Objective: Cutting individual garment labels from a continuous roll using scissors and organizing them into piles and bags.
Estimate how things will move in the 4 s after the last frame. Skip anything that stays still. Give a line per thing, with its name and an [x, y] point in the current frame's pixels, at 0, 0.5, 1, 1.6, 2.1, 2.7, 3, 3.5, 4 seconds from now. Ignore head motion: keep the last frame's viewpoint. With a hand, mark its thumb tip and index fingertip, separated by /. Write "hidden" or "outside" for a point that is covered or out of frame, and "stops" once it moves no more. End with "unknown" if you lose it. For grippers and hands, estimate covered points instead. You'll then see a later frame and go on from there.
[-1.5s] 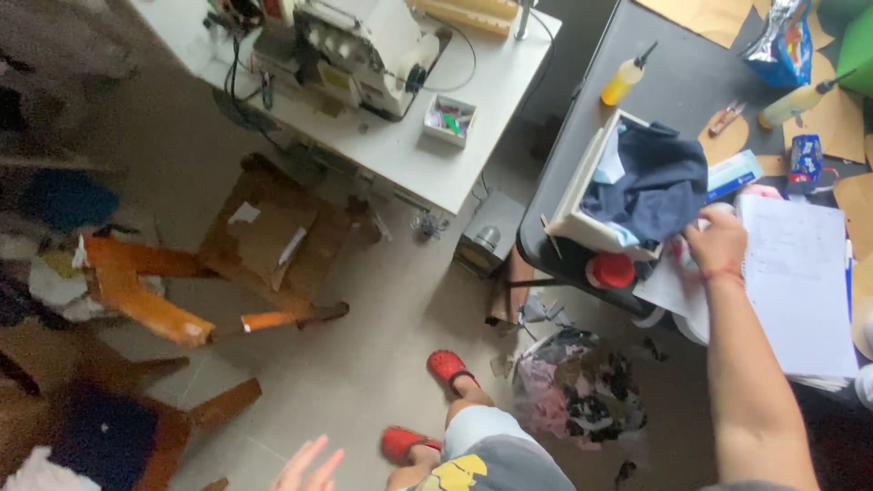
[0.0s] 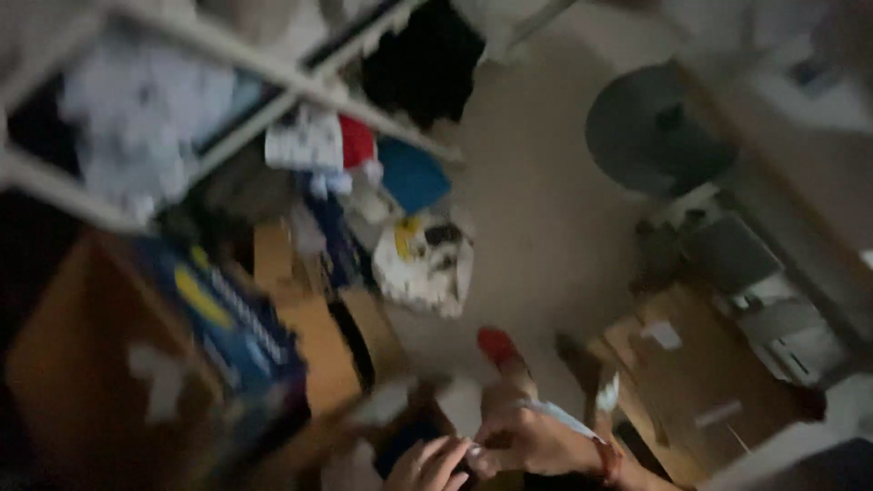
small white label bundle: [476, 451] [510, 139] outside outside outside outside outside outside outside
right hand: [476, 462]/[477, 458] [512, 143]/[513, 145] outside outside outside outside outside outside outside

